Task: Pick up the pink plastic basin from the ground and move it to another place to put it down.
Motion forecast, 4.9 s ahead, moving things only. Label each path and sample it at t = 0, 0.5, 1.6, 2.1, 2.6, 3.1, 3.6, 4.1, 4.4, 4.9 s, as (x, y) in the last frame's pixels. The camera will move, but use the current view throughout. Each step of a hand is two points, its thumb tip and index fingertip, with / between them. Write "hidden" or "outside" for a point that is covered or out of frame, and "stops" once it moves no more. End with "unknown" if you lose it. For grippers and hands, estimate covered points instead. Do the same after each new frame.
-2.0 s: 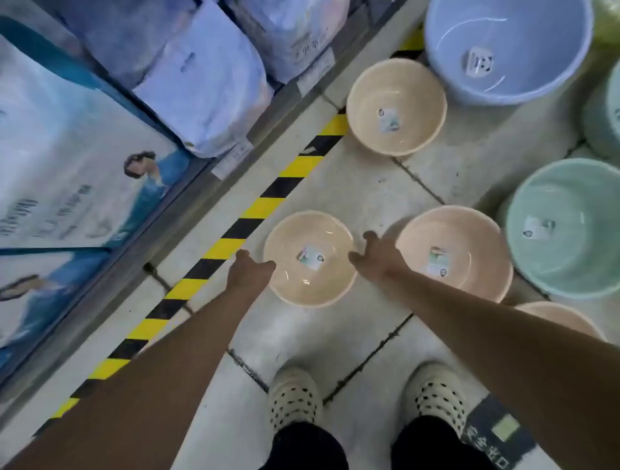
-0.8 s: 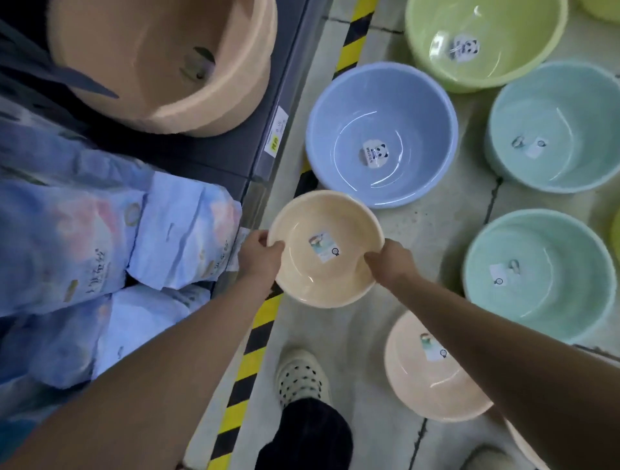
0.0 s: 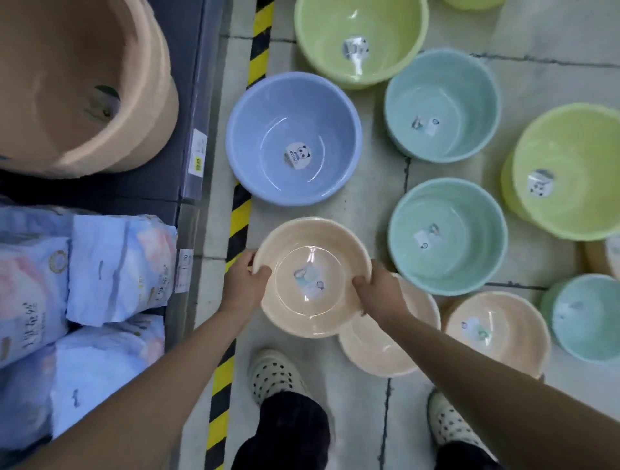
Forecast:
small peach-pink plastic basin: (312, 277) (606, 343) (580, 332) outside outside outside outside outside outside outside
left hand: (266, 268)/(269, 257) (571, 307)/(589, 292) (574, 310)/(569, 296) outside outside outside outside outside outside outside
right hand: (360, 278)/(361, 272) outside outside outside outside outside outside outside outside outside

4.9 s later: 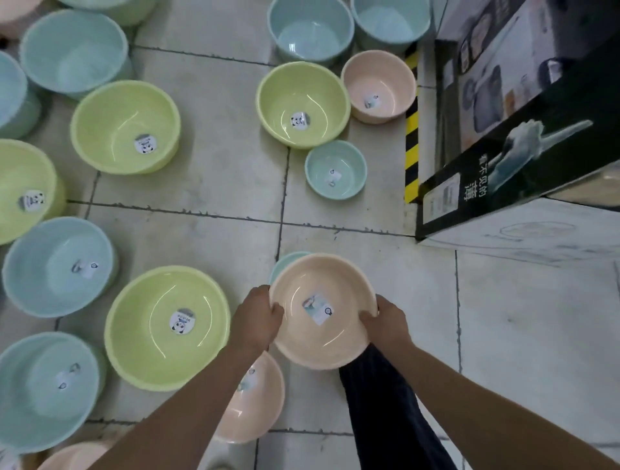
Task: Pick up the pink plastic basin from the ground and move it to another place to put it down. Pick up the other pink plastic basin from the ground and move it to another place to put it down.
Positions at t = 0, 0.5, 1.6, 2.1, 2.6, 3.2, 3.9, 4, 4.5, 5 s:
small peach-pink plastic basin: (323, 311) (308, 285) (344, 159) (348, 177) stops
medium pink plastic basin: (252, 399) (252, 399) (252, 399) (252, 399) (252, 399) (252, 399) (224, 425) (197, 455) outside outside
left hand: (275, 303)/(272, 298) (275, 283)/(270, 280) (315, 163)/(319, 156) (323, 177)/(319, 171) (292, 212)/(285, 203) (152, 427)/(152, 436) outside/(189, 462) outside outside outside
right hand: (365, 313)/(361, 304) (337, 283)/(333, 274) (372, 167)/(369, 165) (373, 185)/(371, 185) (338, 225)/(344, 227) (234, 369)/(249, 348) (246, 399)/(245, 391) (219, 422)/(215, 416) outside (85, 467)/(93, 443)

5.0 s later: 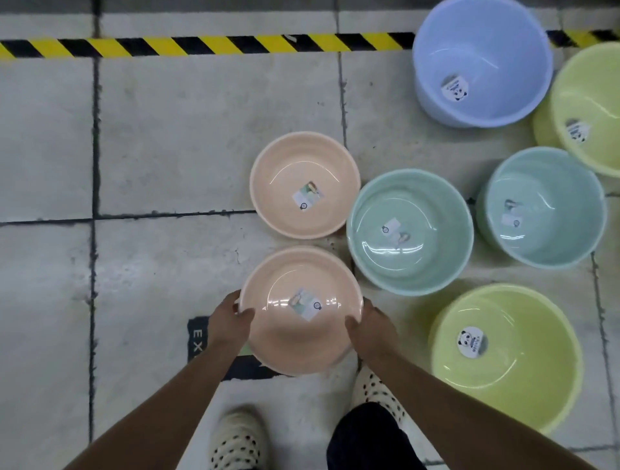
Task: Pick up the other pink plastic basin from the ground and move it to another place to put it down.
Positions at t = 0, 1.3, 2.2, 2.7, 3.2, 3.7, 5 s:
medium pink plastic basin: (301, 309) (302, 187) (293, 181) outside outside outside outside
left hand: (251, 312)/(244, 296) (252, 129)/(244, 131) (271, 117)/(267, 112) outside outside unknown
right hand: (349, 317)/(360, 304) (358, 198)/(356, 200) (346, 206)/(349, 206) outside outside unknown

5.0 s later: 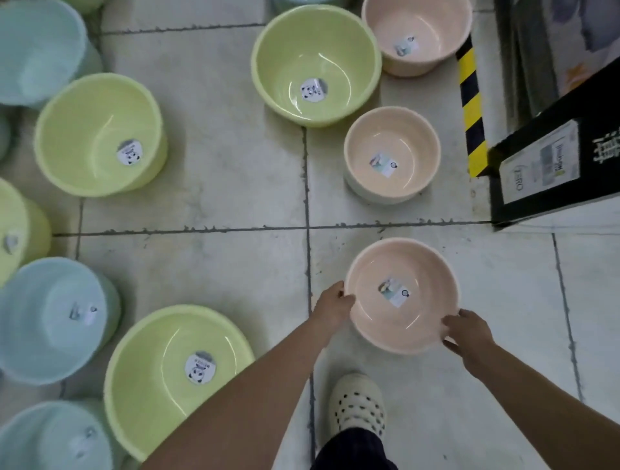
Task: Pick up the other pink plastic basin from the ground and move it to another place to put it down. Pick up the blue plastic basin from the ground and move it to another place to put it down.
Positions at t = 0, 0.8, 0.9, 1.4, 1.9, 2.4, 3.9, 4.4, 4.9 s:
blue-green plastic basin: (53, 440) (53, 440) (53, 440) (59, 466) outside outside outside hidden outside
left hand: (352, 299)/(360, 290) outside outside outside outside outside outside unknown
right hand: (443, 325)/(445, 315) (25, 461)/(26, 450) outside/(16, 458) (54, 445)/(74, 411) outside/(14, 466) outside outside unknown

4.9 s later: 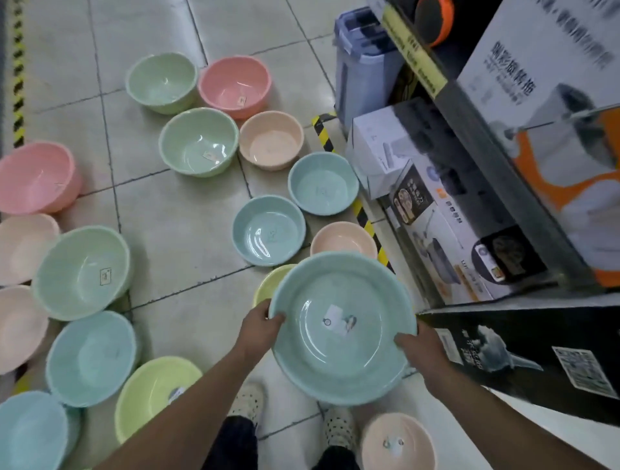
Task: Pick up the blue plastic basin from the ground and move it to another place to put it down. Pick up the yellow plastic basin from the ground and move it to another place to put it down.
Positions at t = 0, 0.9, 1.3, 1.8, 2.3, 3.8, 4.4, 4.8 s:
blue-green plastic basin: (342, 328) (347, 255) (354, 261) (353, 261) (353, 261) hidden hidden hidden
yellow plastic basin with panda sticker: (271, 285) (271, 285) (271, 285) (271, 285) (295, 307) (125, 428) (172, 407) (152, 435)
left hand: (281, 316)/(286, 309) (319, 244)/(319, 243) (325, 248)/(324, 247) (290, 268)/(286, 261) (264, 314)/(258, 307) outside (147, 468)/(138, 469) outside
right hand: (394, 338)/(391, 321) (372, 271)/(374, 266) (374, 278)/(381, 275) (340, 298)/(349, 297) (323, 308)/(332, 300) (132, 383)/(143, 372) (172, 381)/(178, 365) (151, 399)/(145, 388)

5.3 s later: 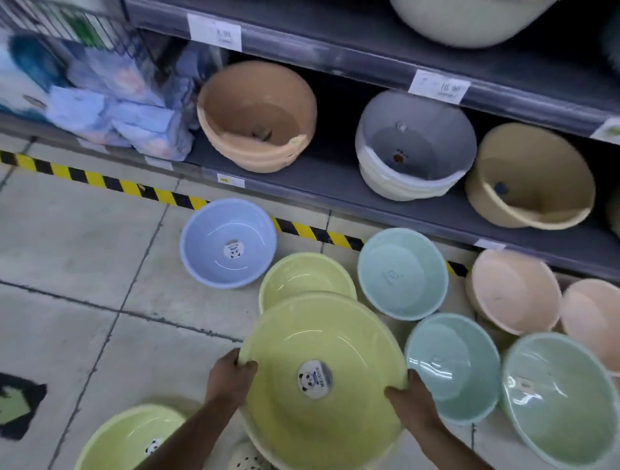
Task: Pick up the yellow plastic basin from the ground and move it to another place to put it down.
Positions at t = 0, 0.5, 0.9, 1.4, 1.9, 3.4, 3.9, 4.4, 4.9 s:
yellow plastic basin with panda sticker: (323, 383) (315, 310) (312, 306) (301, 317) (238, 282) (192, 265) (90, 433) outside outside
left hand: (256, 366)/(256, 360) (266, 314)/(264, 311) (266, 307)/(265, 300) (250, 320)/(248, 322) (176, 313)/(173, 318) (156, 307)/(153, 301) outside outside outside
right hand: (385, 394)/(393, 382) (354, 313)/(365, 313) (347, 305)/(357, 303) (341, 315)/(346, 307) (291, 257)/(298, 256) (220, 230)/(223, 227) (112, 361)/(115, 354) (121, 438)/(123, 429) (126, 465)/(124, 452)

